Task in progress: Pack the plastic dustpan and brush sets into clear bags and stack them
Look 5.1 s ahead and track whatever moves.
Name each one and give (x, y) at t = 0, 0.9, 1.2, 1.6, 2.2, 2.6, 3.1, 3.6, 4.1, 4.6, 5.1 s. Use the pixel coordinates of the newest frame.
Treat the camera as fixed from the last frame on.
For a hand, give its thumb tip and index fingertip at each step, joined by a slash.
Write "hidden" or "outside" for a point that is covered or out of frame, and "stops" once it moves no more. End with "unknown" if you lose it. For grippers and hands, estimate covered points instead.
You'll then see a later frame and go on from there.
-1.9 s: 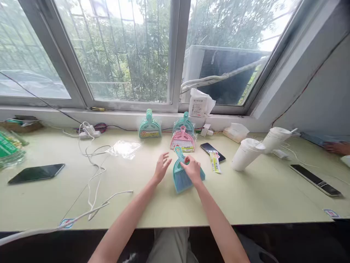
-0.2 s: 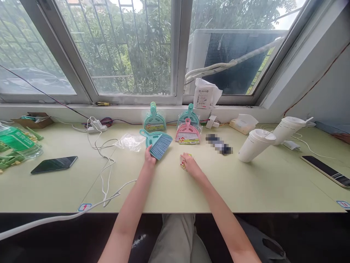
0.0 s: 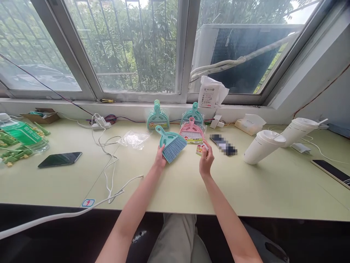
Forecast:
teal dustpan and brush set: (172, 145) (183, 148) (181, 146) (185, 148) (182, 151) (178, 154) (180, 152) (189, 144) (188, 143) (189, 142) (174, 152)
yellow-green label card: (201, 150) (184, 157) (185, 151) (189, 153) (186, 154) (182, 157) (184, 156) (192, 150) (190, 150) (192, 148) (181, 159)
clear plastic bag: (134, 139) (134, 139) (134, 139) (133, 141) (143, 155) (146, 150) (163, 141) (182, 139) (183, 141) (189, 142) (176, 156)
left hand: (163, 144)/(162, 142) (182, 153)/(181, 146) (178, 150)/(177, 146) (153, 147)/(154, 141) (158, 150)/(153, 147) (152, 151)/(153, 150) (169, 147)/(167, 143) (179, 153)/(185, 151) (183, 155)/(186, 150) (190, 159)/(193, 151) (178, 147)/(187, 149)
right hand: (200, 149)/(198, 142) (194, 149)/(203, 140) (188, 151)/(188, 148) (189, 153)/(191, 150) (188, 154)/(189, 152) (184, 156)/(186, 154) (185, 155)/(187, 152) (194, 150)/(195, 149) (192, 151)/(193, 148) (194, 149)/(195, 147) (184, 157)/(181, 153)

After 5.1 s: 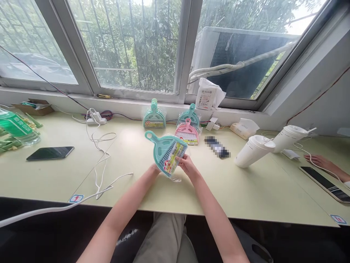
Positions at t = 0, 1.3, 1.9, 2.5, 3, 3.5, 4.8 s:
teal dustpan and brush set: (167, 151) (177, 143) (171, 145) (175, 147) (179, 144) (182, 141) (153, 120)
yellow-green label card: (174, 158) (179, 151) (171, 151) (176, 153) (178, 153) (179, 150) (154, 129)
clear plastic bag: (168, 155) (176, 147) (170, 146) (175, 149) (178, 146) (182, 142) (153, 121)
left hand: (172, 147)/(181, 148) (171, 149)/(169, 145) (164, 149)/(165, 147) (170, 155)/(170, 150) (170, 153)/(169, 140) (169, 150)/(169, 143) (143, 129)/(142, 125)
right hand: (177, 156)/(175, 153) (186, 151)/(184, 150) (185, 152)/(182, 150) (188, 151)/(189, 153) (188, 152)/(191, 146) (188, 151)/(189, 147) (165, 129)/(165, 122)

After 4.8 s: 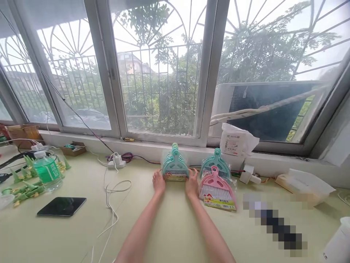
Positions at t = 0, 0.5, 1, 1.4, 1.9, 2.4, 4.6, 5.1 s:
pink dustpan: (217, 188) (217, 188) (217, 188) (217, 188) (217, 188) (217, 184) (209, 246) (209, 246)
pink brush with white bristles: (217, 190) (217, 190) (217, 190) (217, 190) (217, 190) (217, 186) (209, 249) (209, 249)
yellow-green label card: (219, 204) (219, 204) (219, 204) (219, 204) (219, 204) (224, 200) outside outside
clear plastic bag: (218, 191) (218, 191) (218, 191) (218, 191) (218, 191) (217, 185) (204, 232) (204, 232)
left hand: (163, 176)/(163, 170) (164, 170)/(160, 163) (163, 167)/(159, 164) (163, 168)/(158, 163) (165, 169)/(159, 164) (164, 192)/(167, 186) unknown
right hand: (188, 177)/(188, 168) (186, 177)/(190, 163) (182, 174)/(188, 163) (182, 171)/(190, 163) (182, 175)/(191, 166) (212, 195)/(214, 185) unknown

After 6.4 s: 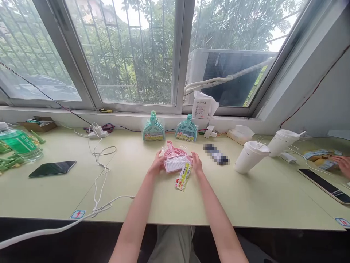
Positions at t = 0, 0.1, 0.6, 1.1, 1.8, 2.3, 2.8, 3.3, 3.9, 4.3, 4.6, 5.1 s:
pink dustpan: (176, 159) (175, 156) (170, 148) (176, 149) (175, 160) (176, 166) (185, 158) (179, 158) (185, 161) (180, 169) (179, 169) (175, 162)
pink brush with white bristles: (176, 161) (175, 158) (171, 150) (177, 151) (175, 160) (178, 166) (186, 159) (180, 159) (182, 161) (182, 169) (183, 169) (203, 154)
yellow-green label card: (184, 176) (184, 176) (188, 161) (194, 162) stops
clear plastic bag: (175, 155) (173, 154) (167, 144) (174, 143) (169, 146) (165, 151) (151, 154) (136, 157) stops
left hand: (168, 157)/(162, 151) (166, 157)/(159, 150) (163, 154)/(161, 149) (170, 156)/(165, 146) (159, 152)/(161, 152) (158, 151)/(162, 151) unknown
right hand: (194, 153)/(191, 153) (192, 154)/(191, 152) (198, 156)/(199, 153) (188, 154)/(188, 152) (184, 159)/(184, 156) (185, 160)/(186, 152) (195, 157)/(198, 154) (190, 158)/(192, 156) (177, 160)/(178, 158) (179, 159)/(181, 158) (179, 158)/(180, 157) (203, 151)/(202, 149)

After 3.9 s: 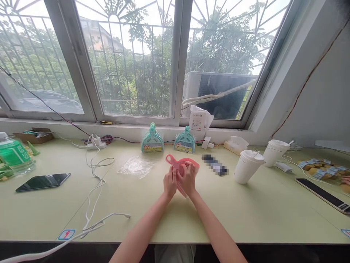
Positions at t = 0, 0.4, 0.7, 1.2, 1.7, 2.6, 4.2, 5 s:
pink dustpan: (185, 171) (180, 179) (179, 178) (175, 172) (173, 178) (176, 179) hidden (190, 174)
pink brush with white bristles: (182, 170) (182, 180) (183, 179) (202, 163) (200, 167) (197, 173) (190, 174) (190, 171)
left hand: (175, 169)/(177, 168) (176, 166)/(181, 166) (177, 165)/(181, 165) (161, 162)/(163, 168) (160, 162)/(161, 162) (164, 170)/(164, 173) unknown
right hand: (178, 169)/(178, 167) (179, 168)/(181, 168) (179, 167)/(180, 167) (202, 159)/(201, 158) unknown

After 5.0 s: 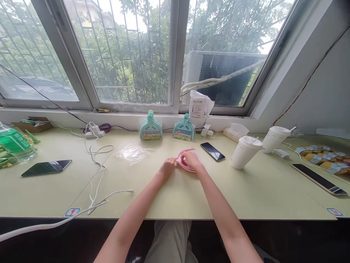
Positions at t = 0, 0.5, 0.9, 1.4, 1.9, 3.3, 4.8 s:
pink dustpan: (187, 161) (184, 161) (173, 156) (161, 150) (168, 151) (173, 153) (175, 146)
pink brush with white bristles: (188, 158) (185, 160) (174, 156) (161, 151) (168, 152) (174, 152) (176, 147)
yellow-green label card: hidden hidden (186, 154) (177, 164) (190, 148) (179, 155) (179, 152)
clear plastic bag: (133, 153) (133, 153) (133, 153) (133, 153) (133, 153) (140, 156) (165, 140)
left hand: (172, 164)/(175, 165) (171, 157)/(171, 149) unknown
right hand: (187, 161)/(183, 164) (183, 156)/(180, 156) (183, 153)/(185, 150) (177, 160)/(177, 156) (185, 148)/(186, 141) (178, 156)/(181, 153) (178, 154)/(178, 152)

